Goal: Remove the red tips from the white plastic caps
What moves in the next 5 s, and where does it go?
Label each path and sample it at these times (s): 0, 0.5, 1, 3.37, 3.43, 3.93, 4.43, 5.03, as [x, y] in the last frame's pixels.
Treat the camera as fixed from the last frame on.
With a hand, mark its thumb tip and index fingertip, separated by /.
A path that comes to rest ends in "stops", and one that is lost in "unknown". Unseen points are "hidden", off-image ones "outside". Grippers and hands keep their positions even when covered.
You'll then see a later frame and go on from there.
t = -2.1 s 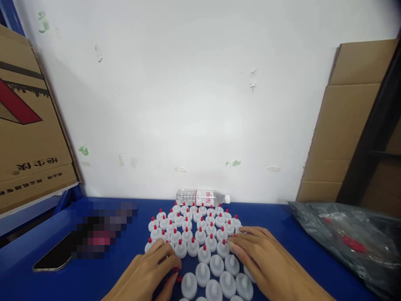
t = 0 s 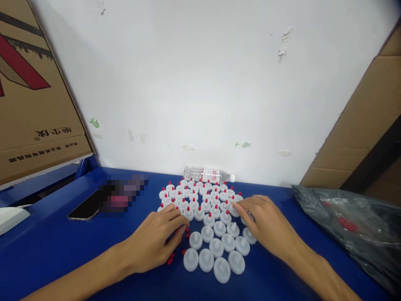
white plastic cap: [226, 217] [226, 217] [227, 216] [201, 243] [199, 256] [196, 258] [216, 225] [227, 214]
right hand: [236, 205]/[235, 216] [236, 206]/[240, 219] [229, 220]/[225, 222] [202, 256]/[194, 262] [202, 256]/[195, 264] [196, 255]/[194, 266] [221, 242]/[214, 246] [229, 216]/[222, 217]

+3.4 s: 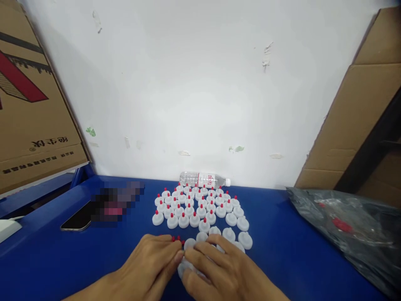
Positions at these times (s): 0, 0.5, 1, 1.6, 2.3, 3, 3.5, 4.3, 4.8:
white plastic cap: [191, 263] [187, 265] [207, 230] [220, 219] [220, 224] stops
white plastic cap: [221, 212] [221, 212] [221, 212] [221, 212] [220, 212] [204, 249] [195, 255] [227, 208] [219, 211]
left hand: [182, 259]/[177, 280] [182, 256]/[171, 283] [170, 217]/[153, 243] [179, 235]/[180, 245] [176, 236]/[183, 239] [180, 246]/[185, 243] unknown
right hand: [192, 263]/[186, 271] [185, 262]/[184, 273] [210, 247]/[205, 252] [222, 221]/[215, 222] [221, 221]/[216, 209] [202, 253]/[193, 248] [197, 260]/[189, 278] [226, 215]/[219, 206] [225, 216]/[216, 203]

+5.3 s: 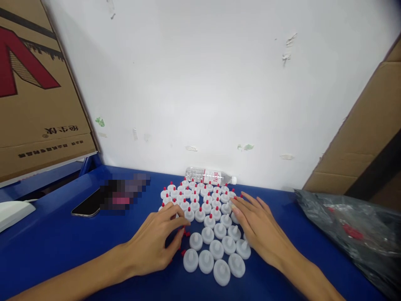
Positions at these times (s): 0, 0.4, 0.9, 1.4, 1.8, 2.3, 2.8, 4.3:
white plastic cap: [234, 203] [220, 232] [203, 262] [216, 232] [237, 197] [238, 204] [235, 206] [235, 206]
white plastic cap: [242, 200] [242, 200] [242, 200] [242, 200] [242, 200] [241, 200] [241, 200] [200, 260]
left hand: [179, 229]/[192, 230] [180, 232]/[191, 231] [184, 258]/[187, 255] [173, 228]/[165, 252] [183, 223]/[186, 231] [180, 225]/[191, 227] [182, 230]/[197, 229] [188, 264]/[180, 274]
right hand: [235, 210]/[228, 201] [218, 237]/[207, 231] [204, 262]/[195, 273] [222, 242]/[210, 244] [241, 208]/[231, 195] [240, 211]/[232, 204] [243, 205]/[237, 196] [200, 264]/[194, 274]

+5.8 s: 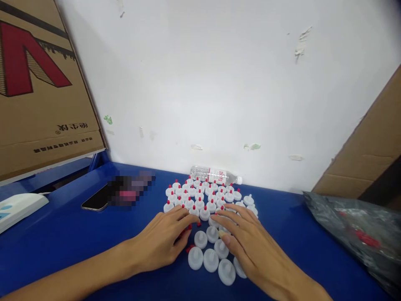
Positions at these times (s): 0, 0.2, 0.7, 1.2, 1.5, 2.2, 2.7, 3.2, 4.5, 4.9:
white plastic cap: [214, 221] [215, 220] [209, 254] [205, 260] [206, 261] [226, 218] [214, 217] stops
left hand: [187, 229]/[201, 225] [189, 230]/[200, 226] [191, 245]/[197, 244] [189, 261]/[191, 258] [195, 256]/[186, 268] [174, 185]/[163, 205] [189, 232]/[191, 234] [189, 234]/[194, 237] [190, 233]/[197, 236] [190, 233]/[198, 236]
right hand: [222, 236]/[210, 218] [222, 233]/[212, 217] [212, 257]/[202, 258] [209, 264]/[199, 277] [211, 263]/[200, 279] [234, 230]/[224, 229] [222, 234]/[213, 213] [218, 240]/[211, 216] [224, 231]/[212, 217] [221, 233]/[212, 218]

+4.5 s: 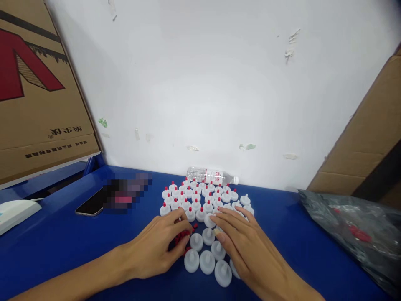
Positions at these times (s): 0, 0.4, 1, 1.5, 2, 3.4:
right hand: [218, 233]/[207, 219] [216, 235]/[207, 220] [218, 232]/[208, 224] [272, 197]/[272, 199] [263, 212]/[266, 217] [267, 211]/[269, 216]

